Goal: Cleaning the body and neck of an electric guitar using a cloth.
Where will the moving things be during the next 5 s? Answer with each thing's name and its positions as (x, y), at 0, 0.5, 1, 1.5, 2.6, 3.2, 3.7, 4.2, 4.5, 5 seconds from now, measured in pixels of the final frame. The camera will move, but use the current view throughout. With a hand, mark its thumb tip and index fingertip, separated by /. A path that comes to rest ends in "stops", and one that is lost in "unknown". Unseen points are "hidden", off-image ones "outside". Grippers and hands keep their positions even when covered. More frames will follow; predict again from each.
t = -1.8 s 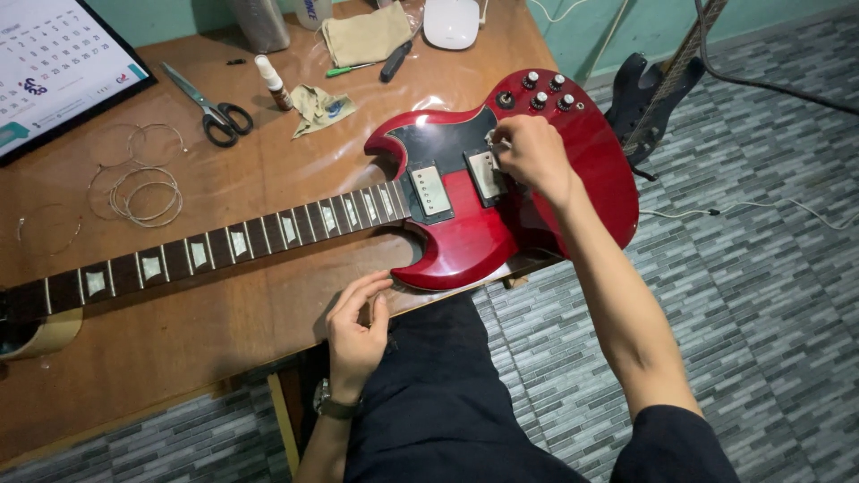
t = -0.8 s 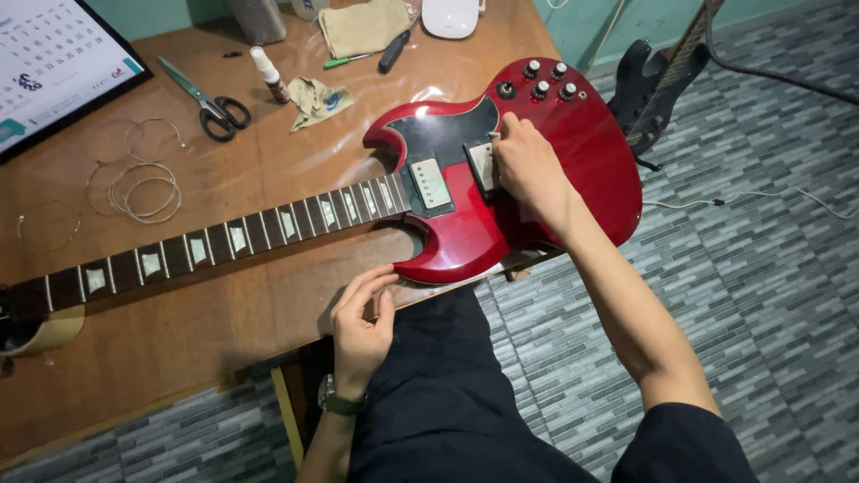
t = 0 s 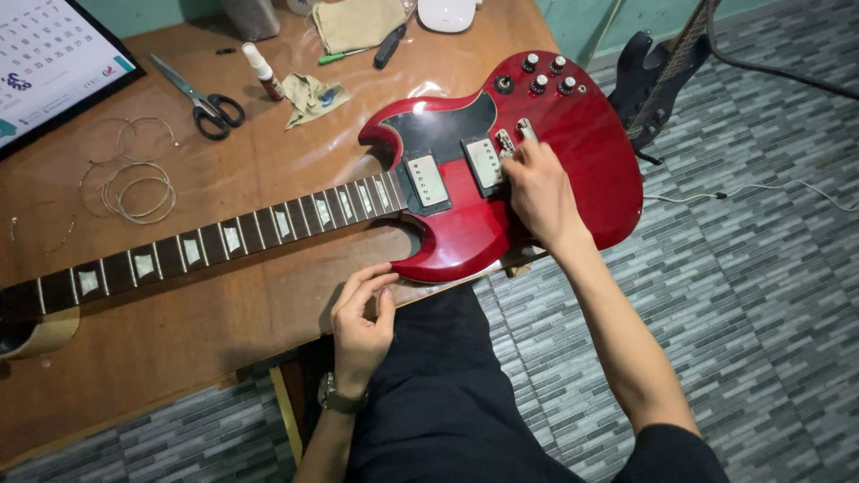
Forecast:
pale blue-white cleaning cloth: (507, 154) (507, 157) (506, 160) (502, 154) (487, 128) (492, 127) (495, 126) (523, 210) (514, 199) (529, 215)
right hand: (513, 165)/(512, 173) (500, 140)/(500, 149) (518, 174)/(520, 189) (511, 166)/(510, 178) (490, 126)/(487, 126) (502, 122)/(491, 132) (509, 134)/(502, 130) (538, 217)/(536, 201) (520, 208)/(513, 201) (545, 194)/(541, 182)

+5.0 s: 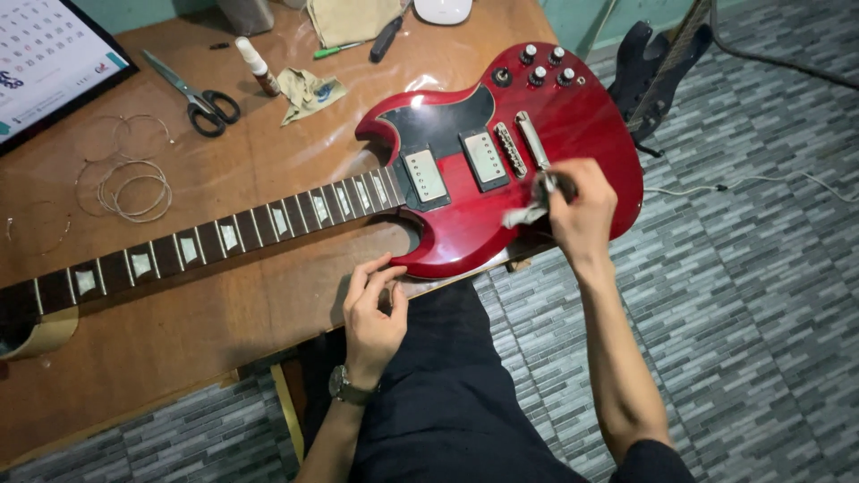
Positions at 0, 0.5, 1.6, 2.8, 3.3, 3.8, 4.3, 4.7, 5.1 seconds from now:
pale blue-white cleaning cloth: (532, 205) (500, 153) (500, 133) (543, 185) (560, 200) (512, 127) (586, 153) (527, 104) (607, 162)
right hand: (548, 184)/(544, 172) (485, 177)/(502, 156) (502, 161)/(499, 152) (549, 201)/(540, 193) (560, 213)/(557, 205) (522, 143)/(525, 146) (578, 169)/(586, 175) (533, 106)/(525, 91) (616, 161)/(610, 151)

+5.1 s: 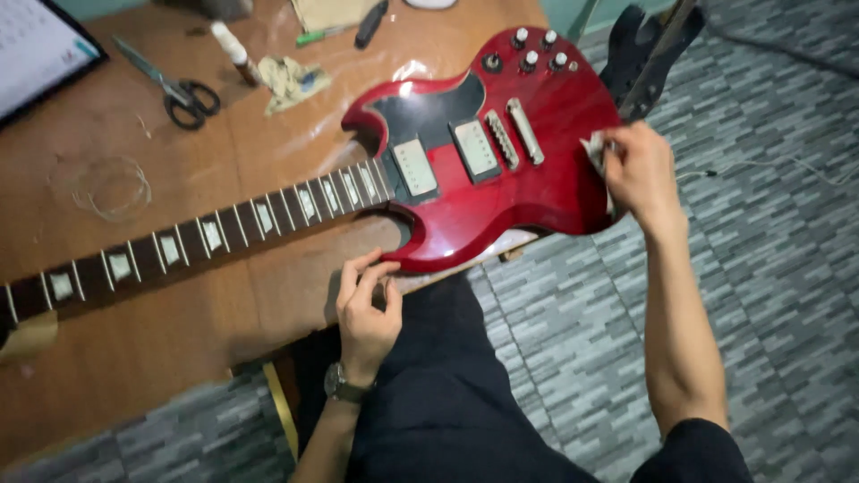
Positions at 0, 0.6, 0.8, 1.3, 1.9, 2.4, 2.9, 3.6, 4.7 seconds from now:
pale blue-white cleaning cloth: (599, 153) (556, 172) (521, 77) (486, 104) (456, 79) (376, 105) (352, 124) (335, 108) (369, 148)
left hand: (390, 282)/(398, 268) (391, 282)/(398, 270) (388, 280)/(399, 270) (391, 278)/(398, 272) (391, 282)/(400, 275) (392, 283)/(398, 275) (367, 271)/(370, 254) (324, 208)/(283, 182) (322, 205)/(279, 184)
right hand: (607, 151)/(601, 141) (565, 175)/(555, 169) (544, 90)/(538, 59) (497, 104)/(487, 96) (474, 85)/(462, 80) (388, 110)/(386, 108) (359, 133)/(362, 128) (340, 109)/(332, 107) (390, 152)/(394, 153)

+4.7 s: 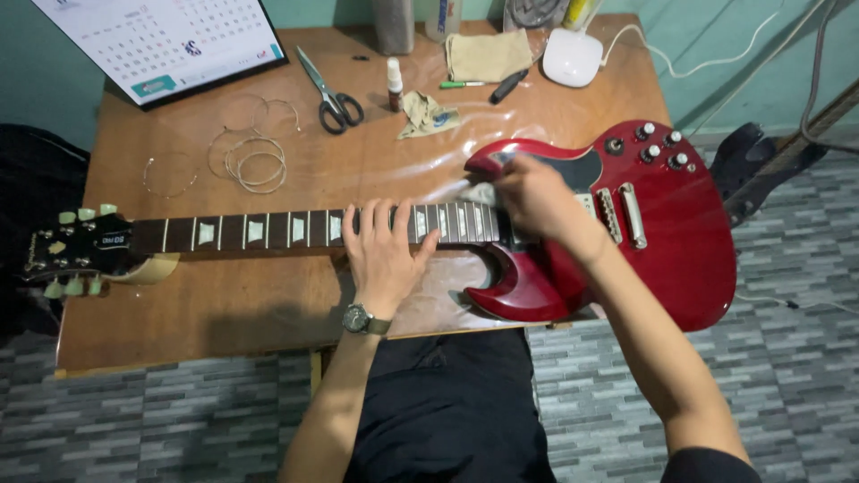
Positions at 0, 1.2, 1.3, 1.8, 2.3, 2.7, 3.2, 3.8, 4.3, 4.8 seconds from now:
pale blue-white cleaning cloth: (483, 192) (570, 142) (586, 137) (704, 145) (724, 268) (697, 271) (701, 252) (654, 323) (620, 363) (576, 361)
left hand: (439, 233)/(407, 203) (440, 231)/(410, 206) (440, 232)/(410, 207) (440, 231)/(411, 207) (436, 231)/(408, 206) (442, 231)/(412, 205) (444, 231)/(414, 204) (598, 368)/(587, 267) (614, 340)/(615, 345) (601, 323)/(604, 336)
right hand: (501, 201)/(505, 202) (608, 130)/(588, 131) (623, 126)/(603, 126) (712, 174)/(710, 162) (720, 294)/(716, 295) (711, 273)/(740, 259) (700, 252)/(719, 227) (668, 341)/(686, 297) (623, 369)/(633, 366) (584, 356)/(601, 328)

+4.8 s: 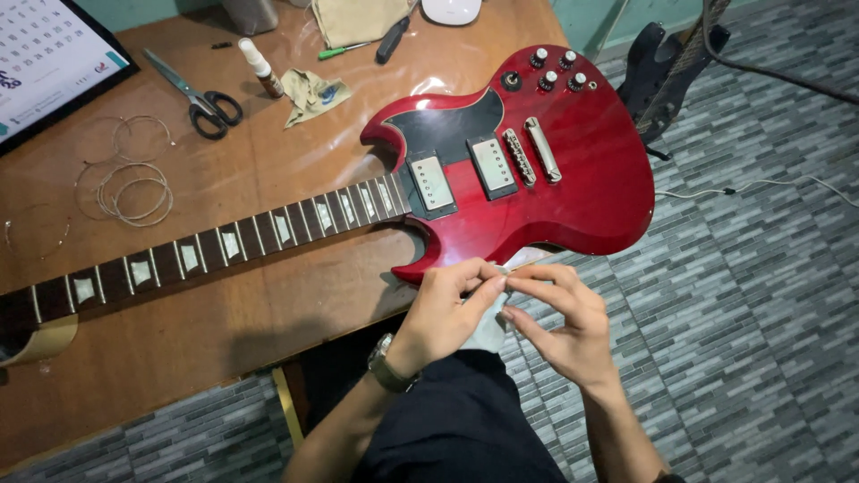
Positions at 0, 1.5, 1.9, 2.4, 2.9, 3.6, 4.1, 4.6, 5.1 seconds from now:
pale blue-white cleaning cloth: (491, 319) (609, 146) (615, 171) (612, 132) (504, 226) (442, 247) (398, 217) (249, 223) (290, 227)
left hand: (507, 275)/(514, 287) (347, 242)/(350, 237) (313, 226)/(282, 202) (311, 229)/(280, 205) (310, 229)/(280, 205) (204, 296)/(153, 307) (111, 300)/(135, 276) (97, 295)/(129, 271) (128, 299)/(166, 266)
right hand: (501, 310)/(508, 281) (572, 150)/(578, 122) (583, 194)/(577, 161) (586, 149)/(589, 117) (455, 281)/(452, 238) (402, 291)/(404, 244) (339, 217)/(358, 183) (221, 292)/(212, 236) (240, 275)/(244, 217)

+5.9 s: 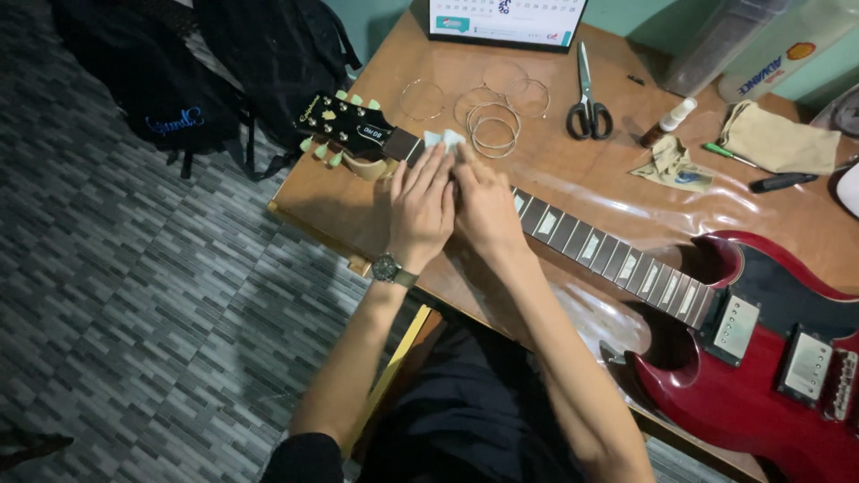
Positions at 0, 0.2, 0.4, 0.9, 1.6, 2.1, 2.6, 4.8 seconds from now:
pale blue-white cleaning cloth: (443, 148) (417, 160) (395, 149) (382, 131) (383, 145) (367, 133) (313, 108) (352, 131)
left hand: (453, 184)/(452, 149) (420, 162)/(405, 132) (394, 131)/(382, 112) (401, 143)/(384, 125) (393, 161)/(385, 135) (386, 132)/(349, 118) (362, 79)/(310, 104) (344, 139)/(331, 162)
right hand: (454, 191)/(452, 172) (508, 219)/(509, 201) (583, 269)/(589, 251) (638, 311)/(644, 297) (643, 311)/(641, 305) (691, 328)/(686, 319) (721, 375)/(716, 366) (753, 423)/(756, 411)

